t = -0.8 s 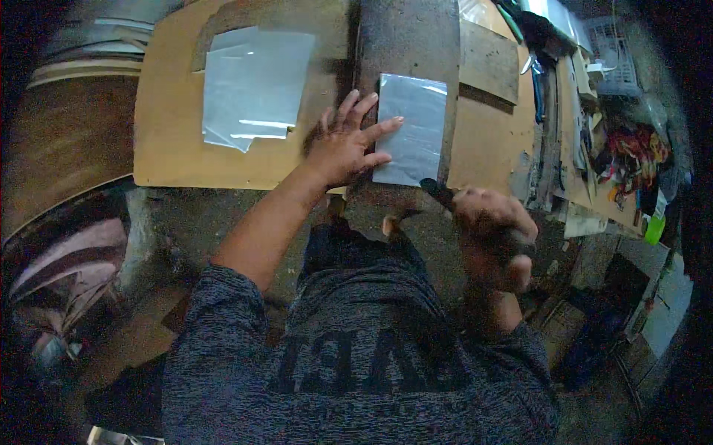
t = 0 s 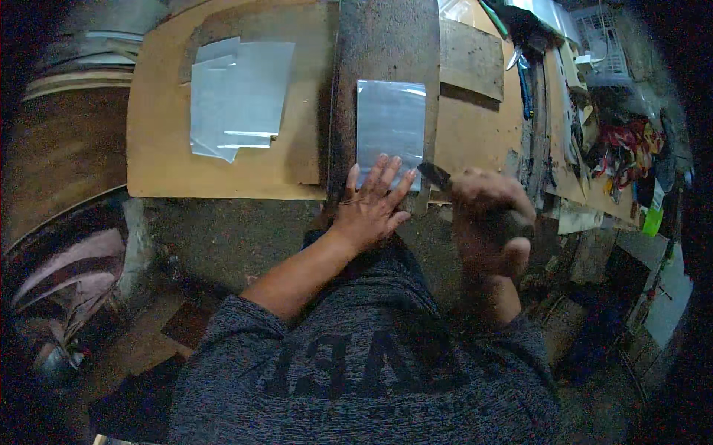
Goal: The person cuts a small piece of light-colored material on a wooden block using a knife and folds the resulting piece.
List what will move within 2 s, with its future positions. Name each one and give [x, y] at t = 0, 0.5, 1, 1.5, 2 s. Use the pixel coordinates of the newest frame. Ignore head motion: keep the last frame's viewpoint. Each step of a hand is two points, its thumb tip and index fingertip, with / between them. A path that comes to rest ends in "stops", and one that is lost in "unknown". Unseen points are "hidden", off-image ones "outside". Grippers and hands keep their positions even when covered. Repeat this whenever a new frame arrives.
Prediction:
dark-bladed knife: [443, 180] [447, 131] [446, 75] [421, 169] [372, 175]
right hand: [527, 256]/[492, 203] [546, 187]/[501, 130] [555, 110]/[504, 70] [544, 262]/[493, 189] [480, 239]/[435, 180]

